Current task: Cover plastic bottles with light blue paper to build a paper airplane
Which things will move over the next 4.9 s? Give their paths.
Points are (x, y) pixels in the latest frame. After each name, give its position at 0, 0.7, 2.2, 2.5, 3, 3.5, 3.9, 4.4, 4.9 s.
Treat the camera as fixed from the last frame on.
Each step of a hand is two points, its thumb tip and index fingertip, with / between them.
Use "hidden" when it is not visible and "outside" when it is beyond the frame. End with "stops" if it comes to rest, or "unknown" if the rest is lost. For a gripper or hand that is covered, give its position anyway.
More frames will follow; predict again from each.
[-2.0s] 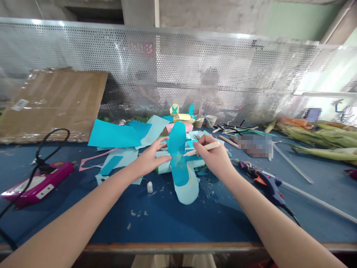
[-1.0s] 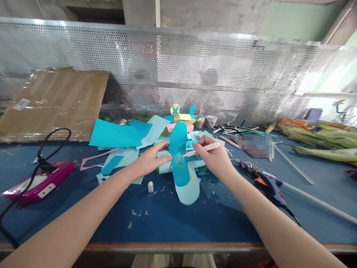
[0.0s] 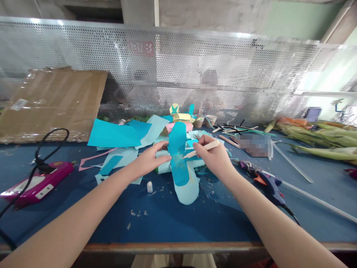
blue paper-covered bottle airplane: (180, 162) (180, 162) (178, 156) (166, 140) (176, 139) (187, 133) (171, 157) (175, 163) (175, 164)
white marker pen: (201, 150) (201, 149) (220, 143) (222, 142) (198, 150) (206, 144) (203, 146) stops
left hand: (174, 156)/(174, 144) (174, 155)/(173, 143) (170, 148)/(167, 138) (155, 136)/(155, 134) (177, 150)/(163, 130) (143, 129)/(143, 127) (156, 142)/(160, 137) (168, 162)/(177, 147) (174, 162)/(179, 146)
right hand: (195, 146)/(202, 152) (195, 144)/(202, 151) (206, 129)/(200, 138) (209, 129)/(208, 137) (177, 153)/(195, 148) (190, 145)/(203, 140) (193, 148)/(198, 146) (190, 152)/(197, 146) (190, 151)/(195, 146)

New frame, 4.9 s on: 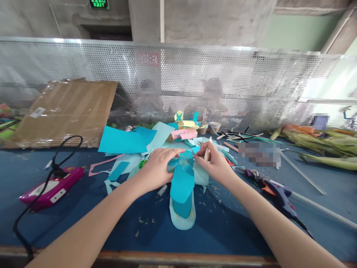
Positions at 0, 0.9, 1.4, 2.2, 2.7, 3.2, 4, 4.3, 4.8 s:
white marker pen: (207, 154) (213, 148) (203, 163) (207, 160) (201, 162) (199, 162) (209, 158) (209, 158) (206, 161)
left hand: (181, 169)/(186, 153) (181, 157)/(171, 166) (181, 151)/(172, 162) (180, 157)/(175, 159) (179, 156)/(175, 158) stops
right hand: (196, 158)/(201, 154) (200, 149)/(209, 144) (193, 158)/(197, 162) (194, 156)/(203, 159) (188, 159)/(197, 162) (187, 160)/(196, 163) (199, 155)/(206, 159) (199, 156)/(206, 159) (197, 160)/(204, 163)

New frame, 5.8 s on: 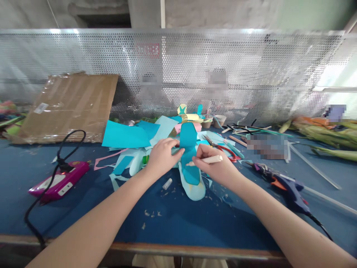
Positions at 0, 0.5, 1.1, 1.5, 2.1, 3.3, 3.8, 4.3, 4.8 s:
white marker pen: (205, 161) (206, 155) (206, 152) (208, 152) (214, 154) (205, 156) (216, 151) (212, 154) (209, 157)
right hand: (194, 159)/(202, 162) (194, 152)/(202, 156) (194, 150)/(202, 152) (197, 151)/(205, 154) (203, 155)/(211, 157) (195, 157)/(202, 159) (205, 152)/(212, 155) (202, 156)/(209, 158) (200, 160)/(209, 162)

